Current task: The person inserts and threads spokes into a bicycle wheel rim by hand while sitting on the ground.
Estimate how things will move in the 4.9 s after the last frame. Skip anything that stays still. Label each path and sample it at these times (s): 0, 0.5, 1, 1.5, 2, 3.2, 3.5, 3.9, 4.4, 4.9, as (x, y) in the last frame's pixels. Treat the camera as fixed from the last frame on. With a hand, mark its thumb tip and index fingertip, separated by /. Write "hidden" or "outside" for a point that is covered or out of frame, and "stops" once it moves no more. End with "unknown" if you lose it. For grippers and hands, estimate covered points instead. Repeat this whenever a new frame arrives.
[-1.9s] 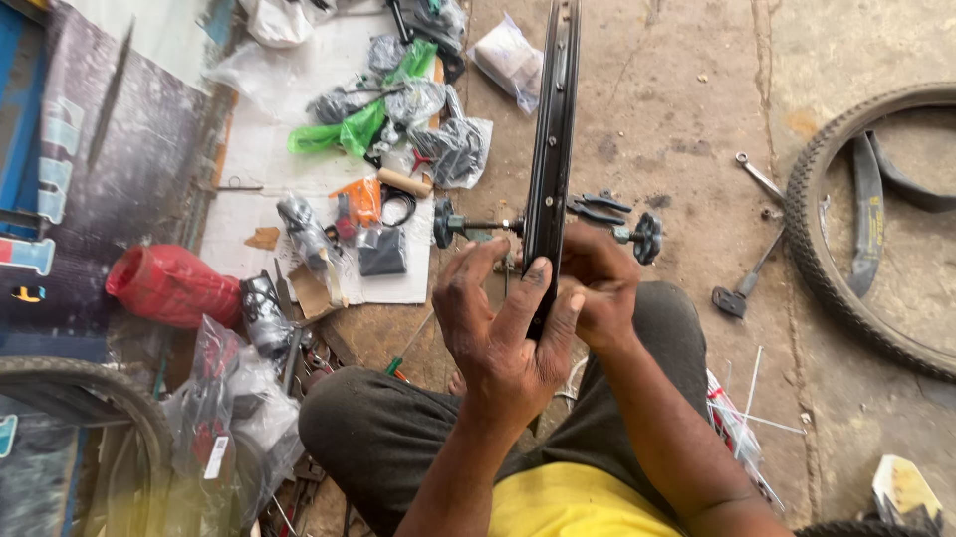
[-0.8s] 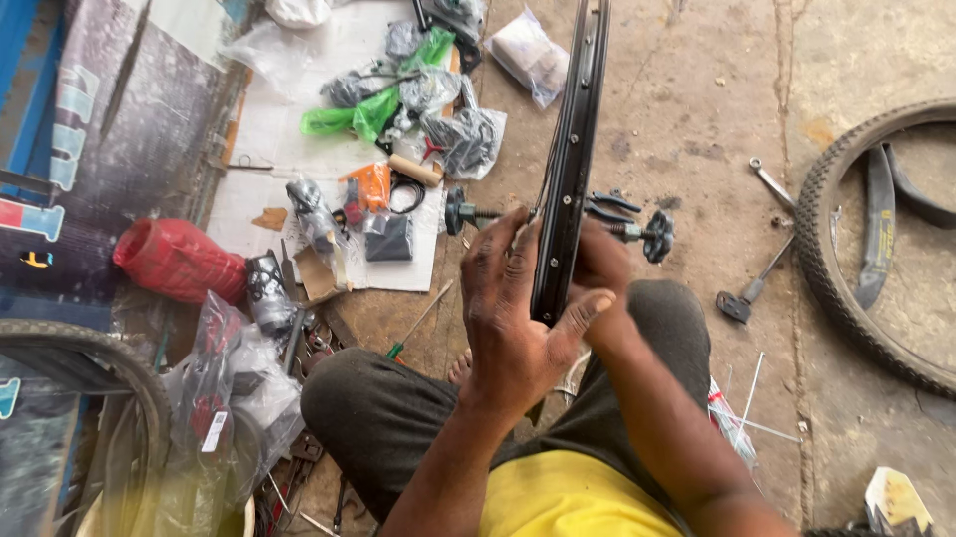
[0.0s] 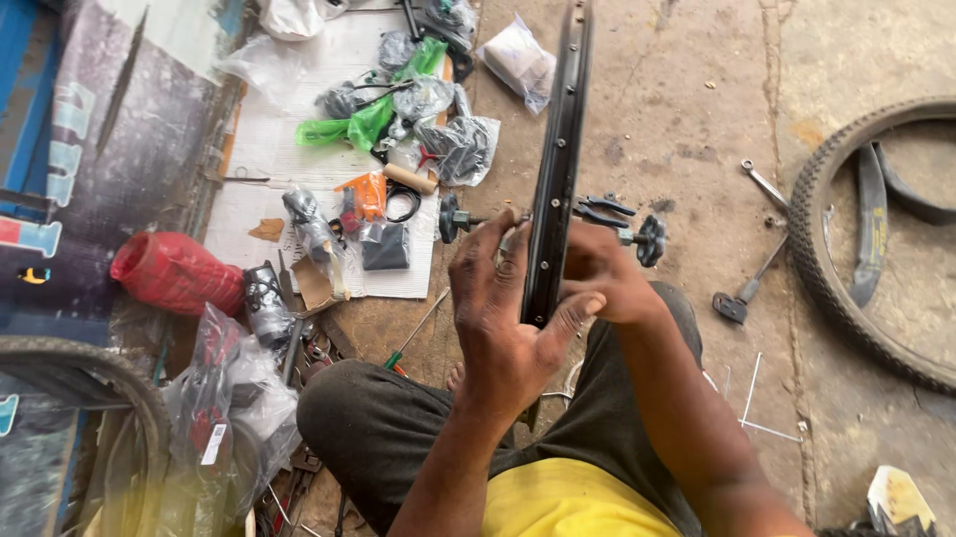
black spoked bicycle wheel: (551, 216) (549, 214) (546, 212) (542, 218) (543, 217) (546, 225) (543, 232) (540, 233) (539, 240) (539, 218)
left hand: (597, 302)/(527, 223) (593, 310)/(522, 231) (586, 310)/(521, 234) (587, 306)/(517, 232) (589, 316)/(517, 239) (591, 323)/(527, 247) (594, 338)/(528, 254) (589, 332)/(531, 241) (596, 302)/(526, 211) (590, 302)/(521, 216)
right hand: (543, 298)/(529, 259) (525, 278)/(527, 269) (560, 301)/(554, 283) (539, 297)/(518, 260) (528, 254)/(546, 263) (564, 297)/(571, 257) (521, 297)/(530, 250) (561, 301)/(556, 282) (554, 304)/(522, 255) (514, 267)/(525, 229)

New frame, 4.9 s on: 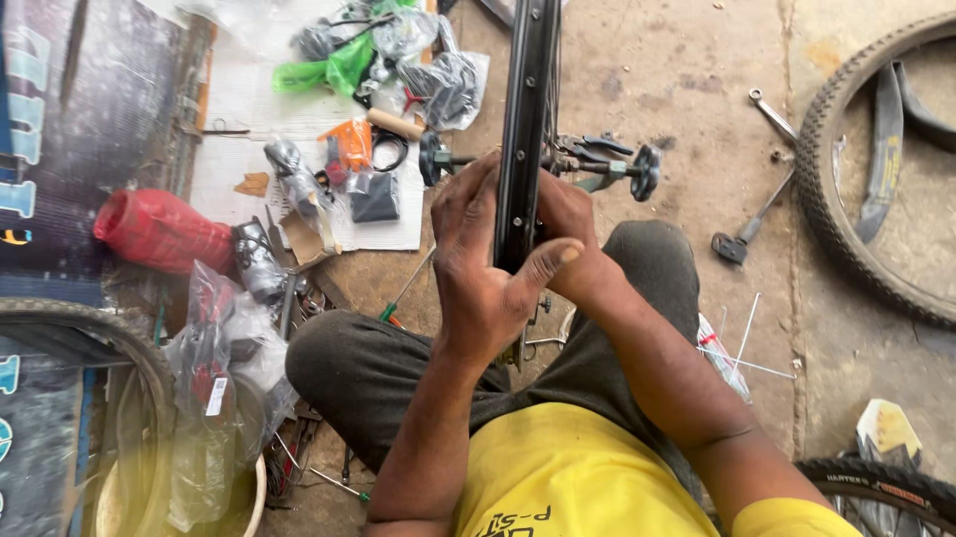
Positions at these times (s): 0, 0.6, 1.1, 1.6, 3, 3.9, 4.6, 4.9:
small silver spoke wrench: hidden hidden (552, 238) hidden (567, 184) hidden hidden hidden
left hand: (580, 248)/(504, 158) (583, 270)/(516, 176) (586, 273)/(518, 183) (590, 269)/(525, 177) (592, 264)/(512, 170) (591, 268)/(506, 179) (591, 250)/(515, 171) (591, 246)/(526, 169)
right hand: (501, 217)/(511, 175) (555, 268)/(538, 244) (537, 258)/(526, 218) (516, 235)/(543, 233) (566, 201)/(568, 183) (535, 251)/(533, 229) (524, 251)/(525, 253) (563, 243)/(524, 245)

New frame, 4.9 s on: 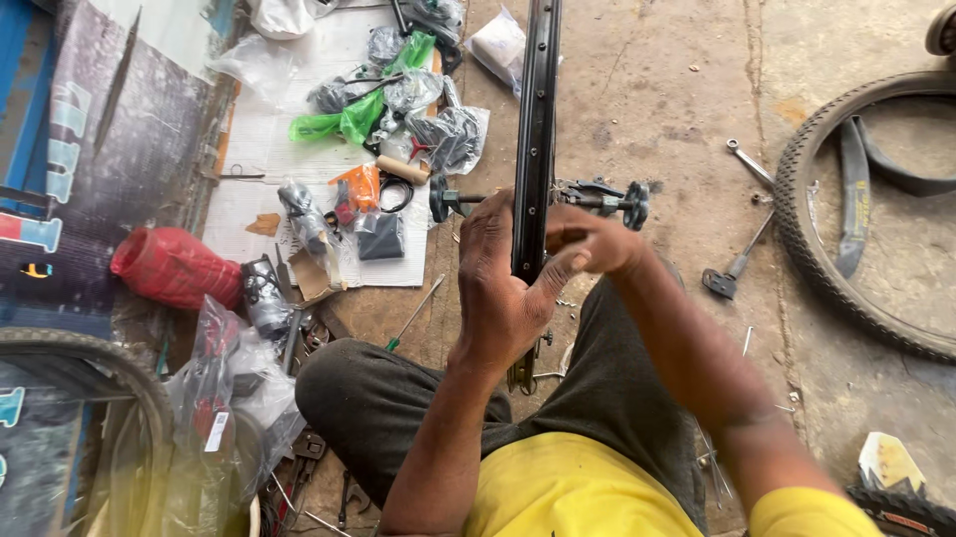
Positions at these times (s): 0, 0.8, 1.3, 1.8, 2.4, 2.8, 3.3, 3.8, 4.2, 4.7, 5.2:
left hand: (586, 258)/(529, 189) (585, 253)/(523, 188) (584, 267)/(510, 190) (584, 266)/(515, 178) (586, 258)/(515, 172) (580, 245)/(508, 169) (580, 254)/(508, 178) (577, 261)/(510, 172) (578, 256)/(515, 173) (581, 261)/(510, 181) (582, 270)/(517, 191)
right hand: (563, 261)/(527, 264) (548, 243)/(541, 235) (553, 243)/(537, 217) (532, 226)/(549, 200) (521, 223)/(534, 195) (543, 253)/(536, 230) (538, 257)/(540, 240) (545, 267)/(526, 220) (541, 250)/(539, 231) (536, 260)/(519, 240) (546, 250)/(556, 243)

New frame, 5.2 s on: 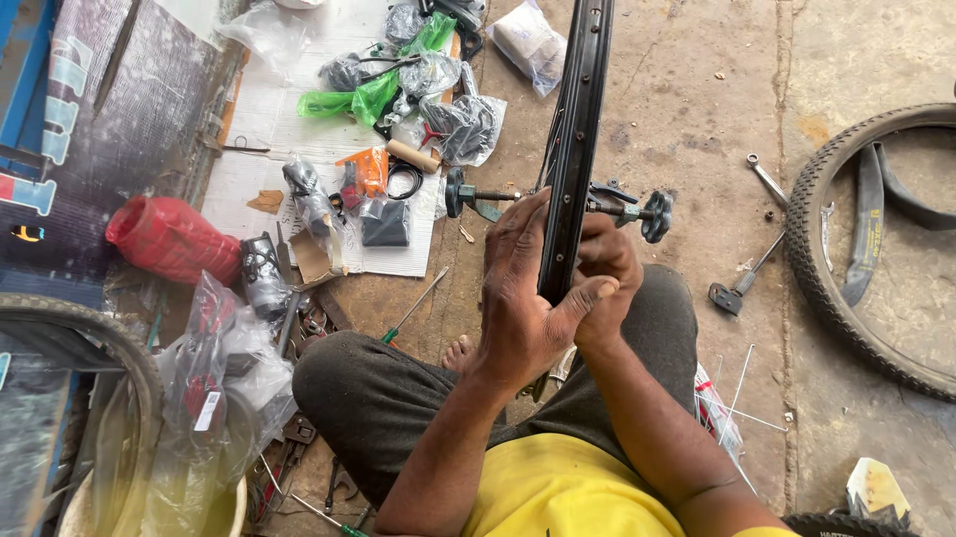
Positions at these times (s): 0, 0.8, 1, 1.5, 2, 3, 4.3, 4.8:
black spoked bicycle wheel: (566, 194) (561, 233) (567, 236) (585, 247) (590, 251) (559, 218) (567, 213) (573, 222)
small silver spoke wrench: hidden (512, 271) (516, 262) hidden hidden hidden hidden (600, 253)
left hand: (612, 288)/(548, 201) (531, 283)/(528, 246) (531, 278)/(527, 235) (534, 268)/(528, 224) (537, 273)/(527, 230) (561, 253)/(537, 203) (564, 244)/(558, 202) (572, 247)/(562, 198)
right hand: (571, 262)/(580, 256) (495, 274)/(492, 253) (509, 271)/(490, 240) (537, 264)/(509, 245) (536, 311)/(550, 290) (565, 234)/(556, 213) (561, 254)/(563, 248) (554, 250)/(568, 233)

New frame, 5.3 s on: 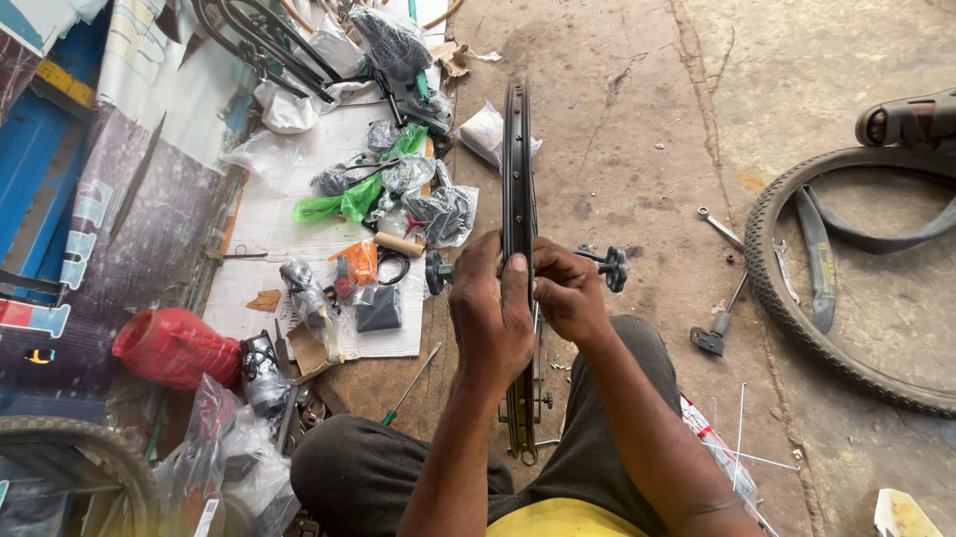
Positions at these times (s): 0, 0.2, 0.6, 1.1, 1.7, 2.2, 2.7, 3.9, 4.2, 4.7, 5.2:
black spoked bicycle wheel: (518, 265) (516, 266) (514, 270) (528, 273) (533, 308) (593, 335) (617, 297) (605, 297) (606, 294) (600, 317) (617, 303)
small silver spoke wrench: (540, 270) (538, 268) hidden hidden hidden (572, 367) (583, 332) hidden hidden hidden (623, 348)
left hand: (514, 258)/(513, 232) (515, 248)/(507, 229) (509, 247)/(495, 213) (531, 320)/(520, 270) (546, 385)/(521, 324) (584, 344)/(583, 274) (554, 314)/(561, 287) (630, 377)/(597, 288) (627, 381)/(595, 296) (611, 382)/(592, 301) (591, 357)/(598, 307)
right hand: (534, 278)/(526, 269) (529, 285)/(530, 277) (526, 307)/(508, 297) (538, 369)/(536, 342) (544, 428)/(547, 400) (547, 370)/(555, 340) (543, 335)/(563, 305) (580, 333)/(606, 335) (606, 360)/(613, 357) (562, 343)/(579, 337) (619, 355)/(604, 337)

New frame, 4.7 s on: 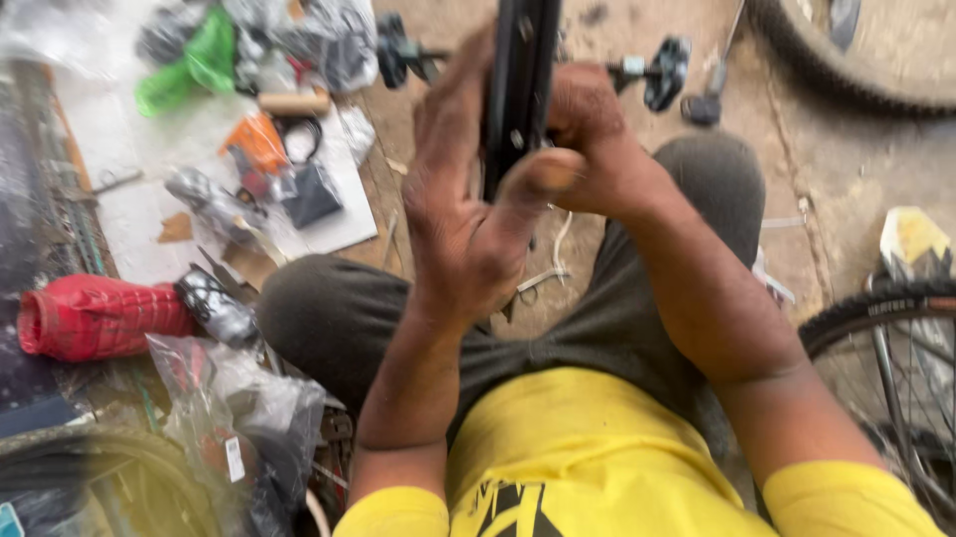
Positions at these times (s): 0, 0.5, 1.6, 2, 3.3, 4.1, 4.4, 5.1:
black spoked bicycle wheel: (520, 97) (536, 61) (517, 57) (520, 53) (517, 67) (524, 61) (520, 56) (530, 63)
small silver spoke wrench: hidden (565, 134) (568, 87) hidden hidden (567, 121) (560, 115) hidden
left hand: (556, 183)/(493, 65) (516, 157)/(508, 76) (575, 167)/(499, 67) (578, 179)/(476, 58) (593, 183)/(476, 45) (589, 191)/(486, 70) (585, 173)/(483, 66) (594, 177)/(487, 56)
right hand: (487, 162)/(506, 145) (563, 146)/(536, 128) (571, 115)/(581, 93) (531, 126)/(511, 94) (481, 148)/(478, 136) (573, 129)/(571, 120) (544, 118)/(543, 88) (547, 175)/(543, 127)

